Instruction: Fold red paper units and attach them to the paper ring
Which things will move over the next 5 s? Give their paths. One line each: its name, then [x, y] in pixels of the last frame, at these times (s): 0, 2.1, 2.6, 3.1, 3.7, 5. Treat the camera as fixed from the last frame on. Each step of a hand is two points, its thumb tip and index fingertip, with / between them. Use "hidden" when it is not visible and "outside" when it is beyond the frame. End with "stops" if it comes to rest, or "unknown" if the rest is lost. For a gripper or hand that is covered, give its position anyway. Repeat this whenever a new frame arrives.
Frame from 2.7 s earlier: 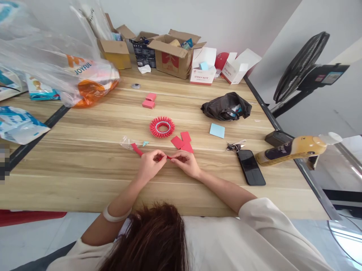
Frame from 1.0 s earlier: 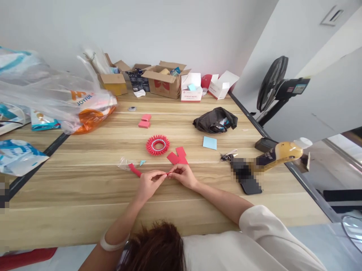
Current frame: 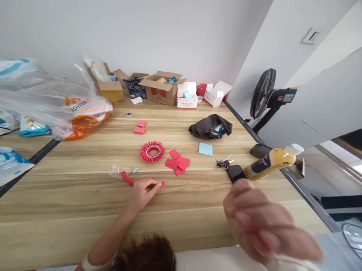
left hand: [160, 185]/[160, 189] [158, 179]/[159, 180] [158, 179]/[158, 181] [160, 177]/[160, 178] [163, 180]/[165, 180] [164, 181]/[165, 182]

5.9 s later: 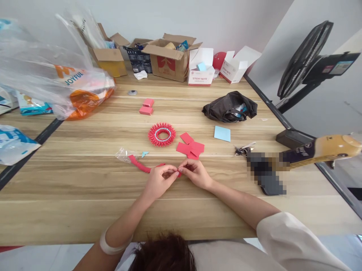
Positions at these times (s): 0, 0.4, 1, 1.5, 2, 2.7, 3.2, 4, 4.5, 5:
small folded red paper piece: [179, 173] [178, 170] [178, 171] [178, 172] [177, 174] [177, 172] [176, 175] [172, 177] [176, 176] [177, 174]
left hand: [179, 173]/[180, 173] [177, 172]/[177, 174] [178, 173]/[177, 175] [179, 171]/[175, 173] [179, 170]/[175, 169] [178, 170]/[175, 168] [178, 173]/[178, 175] stops
right hand: [179, 170]/[179, 171] [179, 170]/[177, 169] [179, 170]/[179, 169] [176, 179]/[174, 169] [176, 180]/[174, 169] [180, 179]/[177, 168] [182, 169]/[181, 169] [183, 179]/[176, 179] [179, 175]/[177, 175] [180, 170]/[180, 172]

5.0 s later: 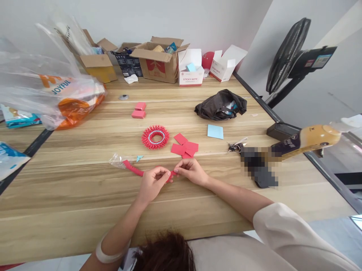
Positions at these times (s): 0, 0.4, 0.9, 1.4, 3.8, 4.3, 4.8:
small folded red paper piece: [171, 175] [167, 173] [168, 170] [171, 169] [170, 168] stops

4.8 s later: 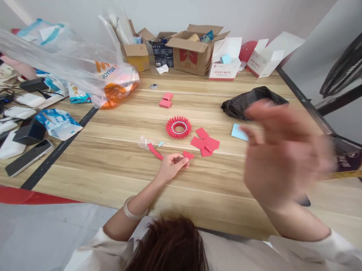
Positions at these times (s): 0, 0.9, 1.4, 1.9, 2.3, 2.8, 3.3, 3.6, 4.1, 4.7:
small folded red paper piece: [188, 156] [189, 155] [189, 156] [192, 160] stops
right hand: [234, 141]/[232, 125] [191, 156]/[193, 161] [193, 156]/[191, 157] [192, 158]/[193, 157] [191, 160]/[191, 159] [194, 157]/[192, 158] [193, 160]/[193, 158] stops

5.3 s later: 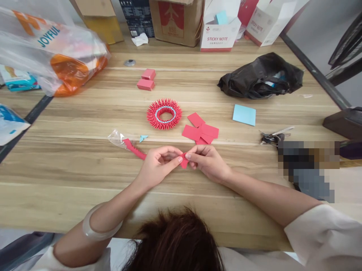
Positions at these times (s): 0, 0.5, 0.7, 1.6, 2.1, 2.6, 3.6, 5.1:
small folded red paper piece: [184, 160] [181, 155] [183, 153] [183, 154] [182, 156] [181, 155] [184, 157] [184, 160]
left hand: [184, 159]/[184, 158] [181, 155]/[180, 151] [182, 157]/[182, 152] [183, 160]/[184, 159] [184, 159]/[183, 159] [183, 158]/[182, 155] [183, 161]/[182, 160] [184, 162]/[184, 161]
right hand: [186, 156]/[188, 159] [184, 164]/[183, 159] [184, 161]/[184, 160] [186, 157]/[188, 159] [188, 163]/[184, 166] [188, 165]/[179, 163] [187, 157]/[187, 159] [184, 162]/[185, 160]

